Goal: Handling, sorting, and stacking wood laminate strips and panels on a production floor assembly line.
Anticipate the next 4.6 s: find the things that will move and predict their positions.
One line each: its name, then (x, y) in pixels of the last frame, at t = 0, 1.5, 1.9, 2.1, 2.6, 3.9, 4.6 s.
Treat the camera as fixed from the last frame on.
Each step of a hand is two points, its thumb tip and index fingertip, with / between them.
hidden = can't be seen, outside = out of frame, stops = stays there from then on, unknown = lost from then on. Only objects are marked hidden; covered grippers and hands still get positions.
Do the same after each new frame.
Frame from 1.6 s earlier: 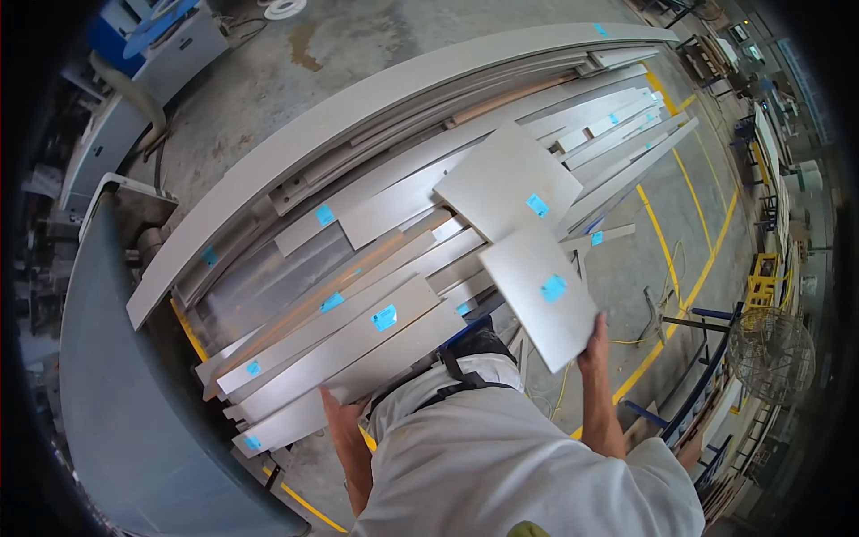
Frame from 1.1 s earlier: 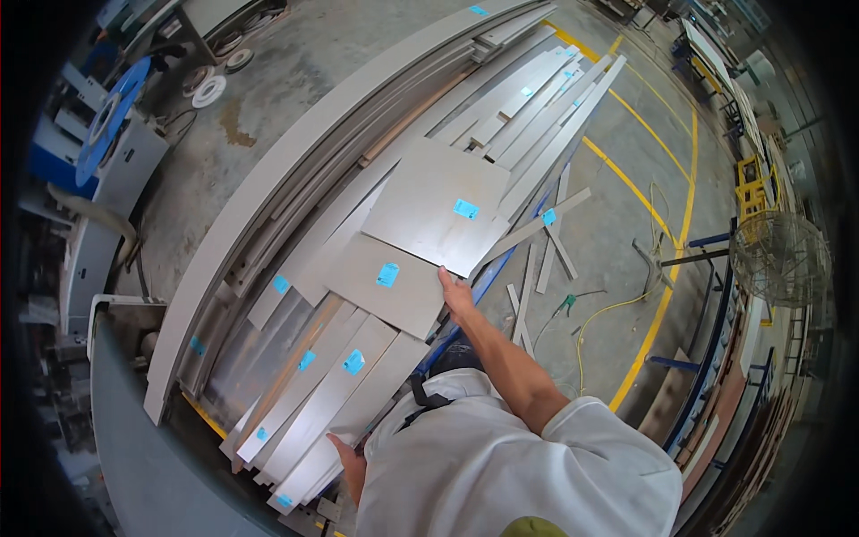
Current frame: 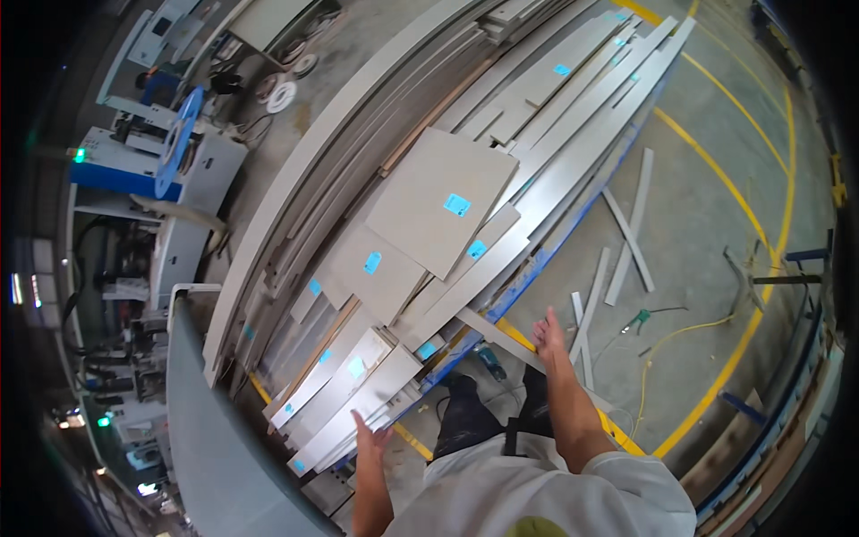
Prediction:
narrow grey laminate strip with blue label: (506, 340) (510, 214) (531, 196) stops
narrow grey laminate strip with blue label: (591, 306) (591, 306) (591, 306) (591, 306) (584, 306) (619, 264) (573, 127)
left hand: (350, 410)/(369, 416) (448, 319)/(431, 298) (471, 308)/(453, 285) (512, 329)/(506, 304) (506, 350)/(496, 327) (627, 319)/(659, 264) (520, 181)/(507, 159)
right hand: (554, 311)/(542, 319) (488, 241)/(480, 230) (611, 318)/(626, 304) (600, 372)/(604, 380) (567, 366)/(580, 363) (648, 376)/(663, 357) (601, 105)/(597, 99)

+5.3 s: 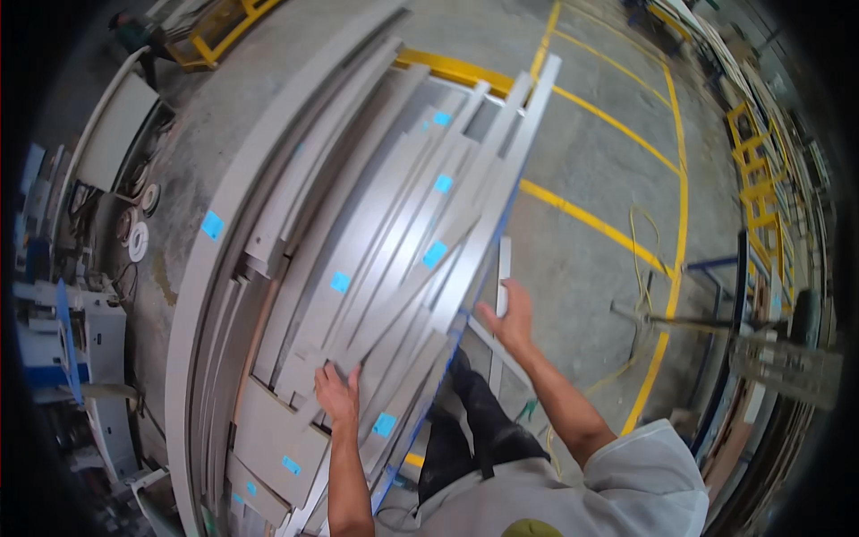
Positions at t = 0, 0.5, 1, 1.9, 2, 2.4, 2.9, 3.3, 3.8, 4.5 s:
pair of narrow grey laminate strips: (498, 342) (498, 342) (495, 334) (580, 417) (587, 400) (454, 370) (397, 328) (385, 266) (387, 280) (367, 287)
left hand: (354, 370)/(333, 366) (416, 453)/(401, 443) (429, 457)/(410, 445) (449, 455)/(437, 439) (447, 460)/(436, 442) (403, 448)/(392, 441) (345, 410)/(345, 417) (368, 430)/(376, 433) (379, 466)/(391, 468) (296, 486)/(292, 491)
right hand: (482, 307)/(504, 284) (510, 411)/(524, 409) (485, 354)/(502, 348) (568, 470)/(576, 467) (571, 474)/(584, 464) (563, 425)/(566, 395) (477, 265)/(439, 258) (440, 194)/(411, 190) (439, 214)/(396, 198) (316, 408)/(327, 380)

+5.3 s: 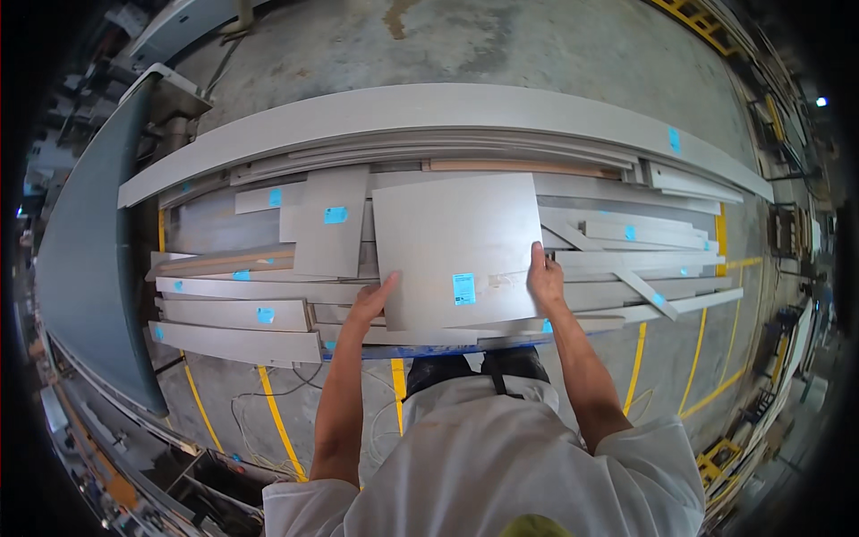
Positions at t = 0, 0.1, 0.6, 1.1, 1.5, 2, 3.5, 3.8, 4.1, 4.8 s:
small rectangular grey panel with blue label: (330, 220) (330, 220) (330, 220) (330, 220) (330, 220) (330, 220) (368, 398) (398, 480) (416, 512) outside
large square grey panel with blue label: (458, 250) (459, 250) (474, 257) (477, 259) (473, 262) (483, 269) (542, 294) (509, 318) (445, 365) (286, 468)
left hand: (396, 275)/(397, 293) (390, 267)/(397, 283) (400, 273)/(389, 258) (403, 278)/(394, 263) (395, 273)/(398, 275) (391, 263)/(382, 272) (368, 420)/(371, 415) (406, 494)/(410, 487) (428, 523)/(437, 514) outside
right hand: (535, 246)/(535, 267) (539, 245)/(535, 266) (550, 254)/(543, 279) (549, 260)/(542, 286) (540, 262)/(539, 281) (542, 289)/(538, 295) (610, 298)/(605, 296) (579, 300)/(575, 293) (511, 338)/(512, 323) (295, 462)/(302, 447)

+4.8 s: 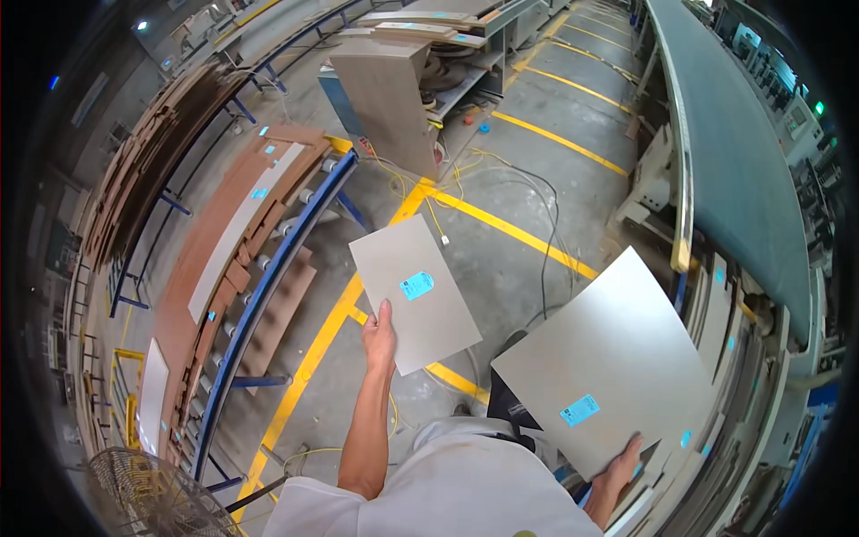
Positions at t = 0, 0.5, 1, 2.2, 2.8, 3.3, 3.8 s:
small rectangular grey panel with blue label: (415, 291) (425, 150) (446, 77) (488, 19) (462, 16) stops
large square grey panel with blue label: (607, 364) (611, 199) (612, 138) (595, 49) (561, 16) (541, 7) (536, 4)
left hand: (384, 301)/(392, 306) (401, 170)/(407, 181) (427, 91)/(434, 100) (480, 24)/(482, 32) (463, 22)/(466, 29) (466, 11)/(449, 14) (522, 12)/(510, 8)
right hand: (640, 435)/(627, 426) (662, 252)/(646, 260) (655, 179)/(642, 190) (627, 67)/(620, 77) (592, 28)/(588, 38) (575, 14)/(571, 24) (568, 10)/(565, 18)

